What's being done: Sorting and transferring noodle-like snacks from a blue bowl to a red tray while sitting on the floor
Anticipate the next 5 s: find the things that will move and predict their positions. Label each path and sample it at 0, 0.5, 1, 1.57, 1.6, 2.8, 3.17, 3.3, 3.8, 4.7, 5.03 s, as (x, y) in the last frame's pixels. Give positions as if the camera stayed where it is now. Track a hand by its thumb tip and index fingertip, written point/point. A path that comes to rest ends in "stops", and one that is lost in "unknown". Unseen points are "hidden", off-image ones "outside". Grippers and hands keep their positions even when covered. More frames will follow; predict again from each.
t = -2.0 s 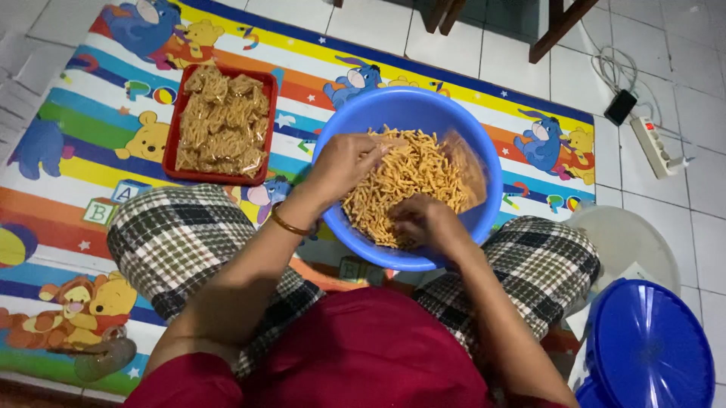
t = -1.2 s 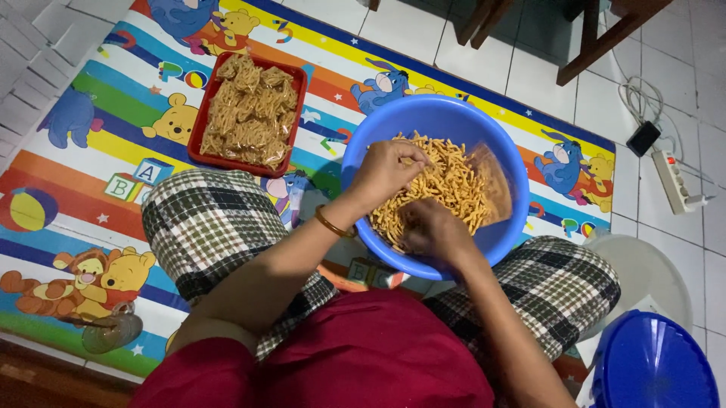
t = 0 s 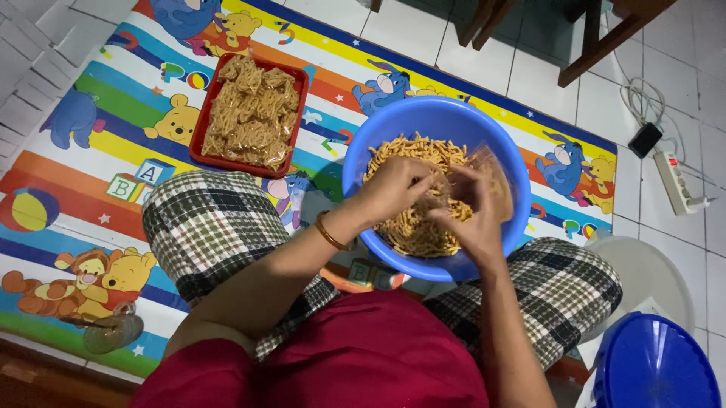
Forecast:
small clear plastic snack bag: (432, 193) (426, 194) (416, 182) (415, 183) (415, 182) (441, 193) (438, 195) (439, 194) (438, 189) (438, 186) (431, 184)
left hand: (429, 177)/(424, 192) (414, 177)/(427, 184) (398, 169)/(413, 181) (400, 174)/(421, 175) (401, 177)/(423, 176) (420, 203)/(421, 192) (423, 197)/(426, 184) (423, 198)/(425, 183) (418, 200)/(430, 184) (428, 197)/(440, 172) (433, 191)/(437, 172)
right hand: (423, 215)/(453, 168) (428, 217)/(431, 194) (406, 240)/(404, 216) (406, 236)/(403, 212) (406, 234)/(402, 212) (461, 199)/(467, 189) (448, 204)/(457, 186) (448, 209)/(459, 189) (464, 192)/(456, 179) (453, 185)/(457, 173) (444, 171)/(447, 166)

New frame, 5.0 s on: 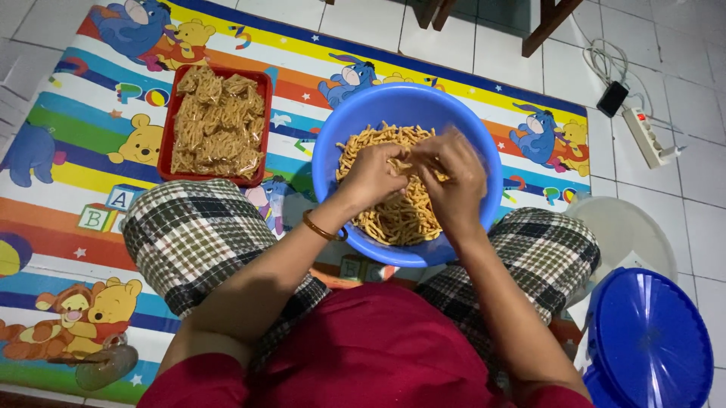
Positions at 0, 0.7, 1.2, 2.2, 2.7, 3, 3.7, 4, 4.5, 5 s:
small clear plastic snack bag: (405, 171) (397, 171) (404, 169) (409, 161) (413, 171) (406, 163) (407, 152) (414, 161) (405, 180) (406, 170)
left hand: (408, 178)/(411, 159) (401, 183)/(411, 165) (404, 176)/(417, 151) (381, 153)/(393, 149) (391, 162)/(399, 148) (381, 145)/(398, 146) (389, 158)/(392, 136) (391, 175)/(391, 149) (401, 197)/(401, 166) (394, 192)/(389, 162)
right hand: (414, 157)/(416, 151) (413, 173)/(407, 173) (419, 164)/(427, 154) (444, 138)/(442, 132) (430, 177)/(423, 169) (445, 172)/(447, 168) (418, 213)/(417, 205) (480, 160)/(488, 155) (430, 169)/(434, 153) (425, 201)/(426, 192)

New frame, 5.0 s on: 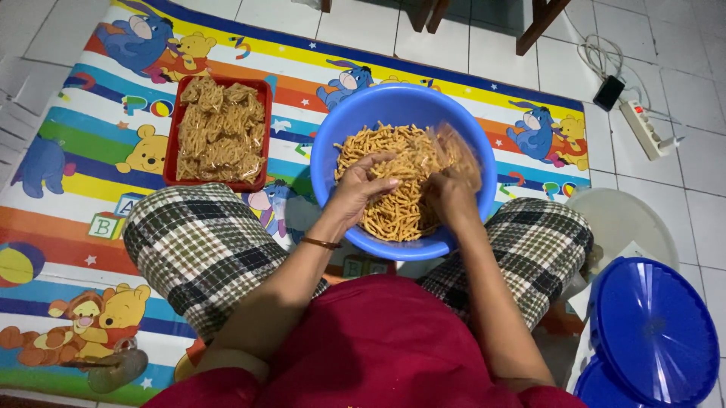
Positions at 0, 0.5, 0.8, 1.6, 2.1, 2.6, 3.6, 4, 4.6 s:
small clear plastic snack bag: (408, 162) (416, 164) (419, 171) (415, 172) (419, 166) (408, 182) (419, 178) (405, 179) (405, 169)
thin yellow snack stick: hidden (459, 151) (438, 152) hidden hidden hidden hidden hidden hidden
left hand: (397, 183)/(392, 155) (398, 184)/(394, 155) (403, 192)/(401, 163) (407, 196)/(406, 163) (404, 181)/(404, 151) (413, 197)/(414, 166) (403, 192)/(404, 170) (402, 188)/(403, 163) (377, 154)/(397, 150)
right hand: (429, 194)/(429, 186) (469, 154)/(477, 147) (448, 156)/(459, 150) (443, 163)/(451, 152) (454, 161)/(460, 151) (424, 178)/(433, 168) (458, 174)/(452, 170) (459, 171)/(416, 161) (422, 208)/(420, 193)

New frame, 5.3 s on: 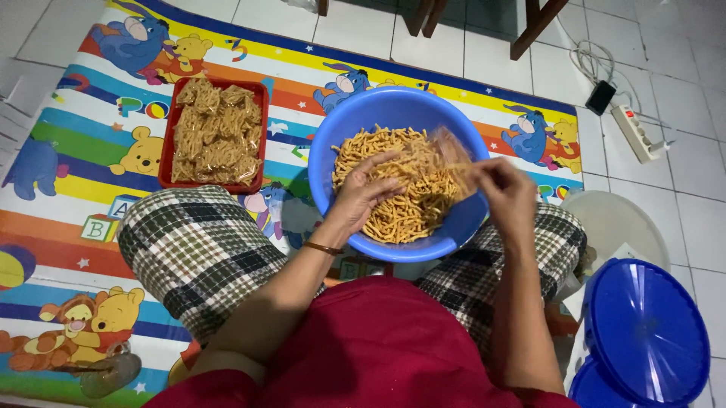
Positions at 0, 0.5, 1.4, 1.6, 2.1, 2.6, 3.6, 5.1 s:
small clear plastic snack bag: (408, 167) (400, 176) (399, 158) (406, 162) (413, 168) (401, 177) (392, 155) (396, 178)
long yellow snack stick: hidden hidden hidden (468, 152) (447, 155) hidden hidden hidden
left hand: (397, 181)/(394, 153) (400, 191)/(396, 165) (391, 178)/(385, 149) (393, 180)/(388, 152) (400, 186)/(397, 157) (404, 193)/(401, 168) (379, 172)/(376, 156) (400, 187)/(399, 169)
right hand: (475, 176)/(475, 169) (425, 167)/(425, 160) (460, 178)/(460, 167) (484, 160)/(492, 153) (462, 162)/(469, 156) (418, 171)/(428, 159) (418, 175)/(426, 168) (420, 172)/(423, 160)

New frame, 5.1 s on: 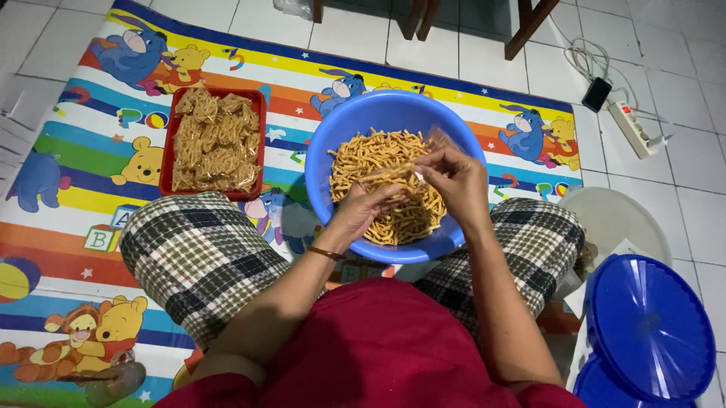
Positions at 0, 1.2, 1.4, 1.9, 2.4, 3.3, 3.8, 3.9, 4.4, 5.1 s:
small clear plastic snack bag: (391, 180) (401, 166) (399, 174) (395, 181) (399, 180) (400, 185) (396, 169) (395, 162) (393, 162) (407, 169)
left hand: (395, 190)/(394, 172) (387, 181)/(382, 159) (394, 189)/(390, 165) (397, 192)/(393, 171) (400, 193)/(399, 176) (385, 167)/(407, 159) (368, 163)/(376, 160) (365, 156)/(373, 153) (366, 156)/(383, 146) (388, 187)/(388, 160)
right hand: (415, 174)/(417, 162) (464, 159)/(466, 150) (436, 161)/(438, 154) (414, 169)/(420, 161) (420, 159)/(433, 152) (401, 177)/(403, 168) (418, 179)/(425, 174) (430, 174)/(438, 170) (404, 220)/(405, 209) (475, 160)/(477, 152)

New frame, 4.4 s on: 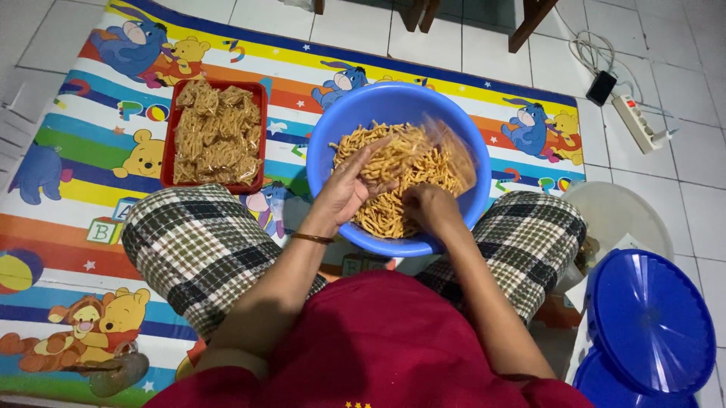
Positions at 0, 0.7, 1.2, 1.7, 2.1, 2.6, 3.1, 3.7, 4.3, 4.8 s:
small clear plastic snack bag: (397, 154) (411, 162) (408, 176) (407, 178) (405, 178) (375, 143) (383, 148) (403, 153) (415, 167) (400, 176)
left hand: (370, 148)/(387, 138) (391, 179)/(392, 152) (399, 187)/(399, 162) (398, 187)/(396, 168) (394, 178)/(395, 166) (358, 150)/(369, 138) (377, 166)/(373, 145) (388, 178)/(381, 149) (405, 193)/(400, 156) (405, 197)/(402, 162)
right hand: (407, 213)/(408, 203) (480, 153)/(482, 145) (447, 165)/(448, 157) (436, 168)/(436, 159) (428, 168)/(428, 157) (429, 198)/(430, 194) (408, 184)/(409, 176) (468, 152)/(472, 142) (462, 150)/(467, 142) (425, 164)/(427, 160)

